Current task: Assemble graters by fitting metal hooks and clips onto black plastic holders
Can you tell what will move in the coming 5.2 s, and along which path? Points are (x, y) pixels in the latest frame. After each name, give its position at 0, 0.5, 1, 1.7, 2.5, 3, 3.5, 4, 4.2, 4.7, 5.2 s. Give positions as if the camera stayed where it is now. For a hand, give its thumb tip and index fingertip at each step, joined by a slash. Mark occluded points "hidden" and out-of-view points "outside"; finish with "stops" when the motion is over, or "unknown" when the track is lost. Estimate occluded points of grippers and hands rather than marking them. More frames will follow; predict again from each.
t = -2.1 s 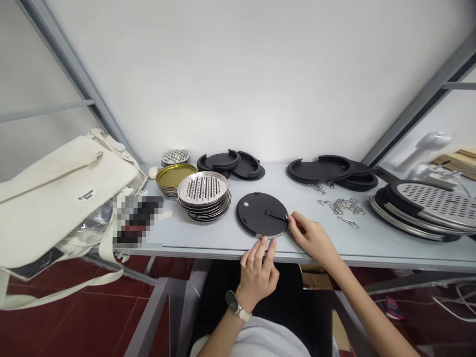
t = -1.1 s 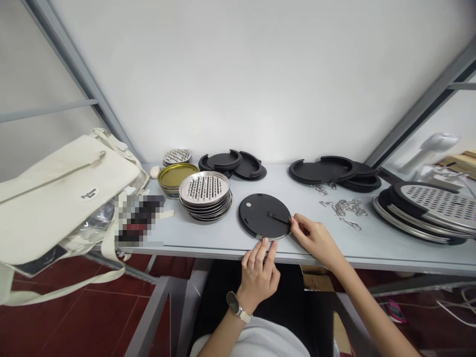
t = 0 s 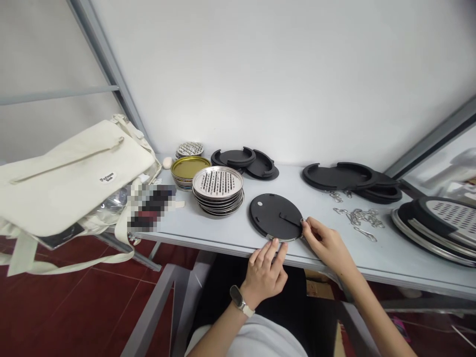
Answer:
left hand: (281, 265)/(286, 245) (281, 264)/(286, 245) (281, 265)/(286, 245) (280, 265)/(286, 246) (280, 266)/(286, 246) (281, 265)/(287, 246) (281, 266)/(286, 246) (281, 267)/(287, 246) (282, 267)/(287, 247) (282, 267)/(286, 246) (281, 246)/(289, 234)
right hand: (302, 226)/(312, 237) (302, 226)/(312, 238) (301, 226)/(311, 237) (302, 226)/(312, 238) (302, 226)/(313, 238) (302, 226)/(313, 238) (302, 227)/(312, 239) (302, 227)/(313, 240) (302, 227)/(314, 240) (301, 228)/(314, 240) (312, 216)/(319, 233)

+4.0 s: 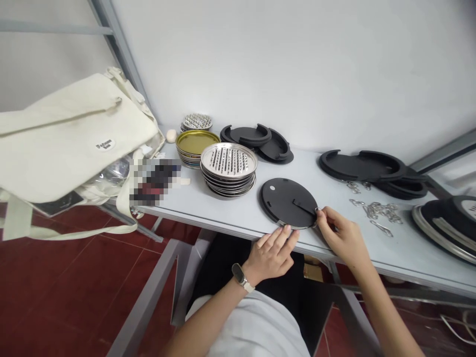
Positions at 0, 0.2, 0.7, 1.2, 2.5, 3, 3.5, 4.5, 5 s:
small metal hook: (317, 211) (317, 211) (316, 214) (329, 210) (349, 203) hidden hidden hidden hidden
small metal hook: hidden hidden hidden hidden hidden (354, 194) (357, 197) (339, 204) (333, 202)
left hand: (288, 252)/(298, 233) (288, 252)/(298, 234) (288, 252)/(297, 233) (295, 233)/(305, 222) (288, 228)/(299, 197) (294, 228)/(298, 199) (289, 225)/(295, 201) (290, 220)/(301, 200) (305, 219)/(313, 198)
right hand: (316, 215)/(327, 229) (317, 215)/(328, 230) (315, 216)/(328, 229) (331, 205)/(334, 223) (358, 210)/(354, 208) (360, 202)/(357, 200) (361, 201)/(357, 197) (351, 194)/(344, 205) (336, 192)/(332, 201)

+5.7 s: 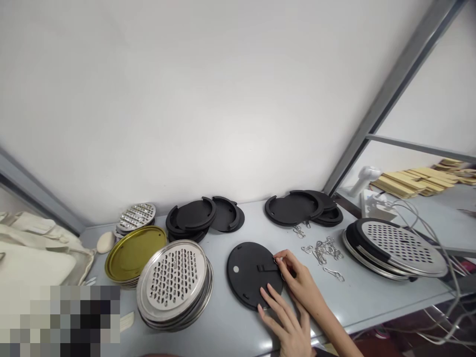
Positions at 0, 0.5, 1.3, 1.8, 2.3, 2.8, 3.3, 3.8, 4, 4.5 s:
left hand: (314, 331)/(294, 295) (313, 330)/(294, 293) (313, 324)/(295, 294) (314, 326)/(295, 297) (311, 320)/(294, 295) (309, 317)/(294, 297) (315, 330)/(294, 295) (315, 332)/(294, 293) (315, 333)/(293, 293) (313, 326)/(291, 294)
right hand: (278, 259)/(276, 261) (278, 260)/(278, 265) (278, 258)/(278, 262) (279, 257)/(279, 262) (278, 257)/(279, 261) (276, 258)/(282, 262) (276, 259)/(283, 267) (276, 259)/(284, 264) stops

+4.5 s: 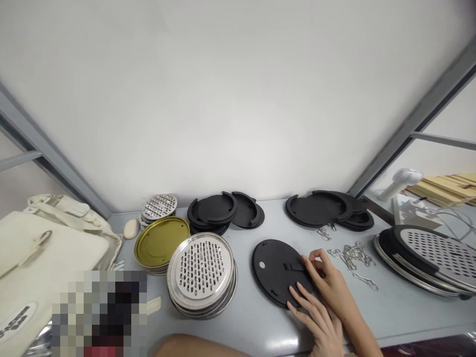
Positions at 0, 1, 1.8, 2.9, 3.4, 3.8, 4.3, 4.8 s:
left hand: (342, 333)/(318, 297) (344, 333)/(319, 298) (340, 328)/(318, 297) (337, 321)/(318, 297) (345, 341)/(319, 298) (346, 341)/(320, 298) (346, 336)/(319, 297) (336, 320)/(317, 298)
right hand: (305, 259)/(309, 264) (304, 259)/(308, 260) (304, 259)/(308, 264) (303, 259)/(308, 264) (305, 259)/(308, 264) (304, 260)/(317, 274) (305, 260)/(313, 273) (304, 260)/(310, 271)

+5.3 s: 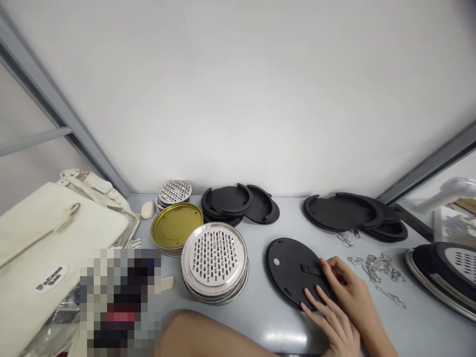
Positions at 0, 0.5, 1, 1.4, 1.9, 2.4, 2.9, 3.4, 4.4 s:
right hand: (322, 264)/(327, 276) (322, 264)/(332, 276) (320, 265)/(330, 277) (320, 265)/(329, 277) (320, 265)/(331, 278) (319, 266)/(336, 284) (329, 261)/(335, 266) (324, 260)/(328, 262) (326, 260)/(326, 266)

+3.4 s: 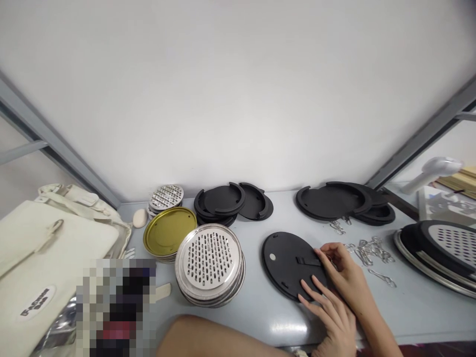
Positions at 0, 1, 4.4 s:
small metal hook: (316, 251) (319, 251) (322, 264)
left hand: (352, 321)/(329, 292) (349, 323)/(327, 290) (343, 313)/(325, 290)
right hand: (317, 251)/(322, 252) (319, 250)/(320, 256) (329, 256)/(331, 270)

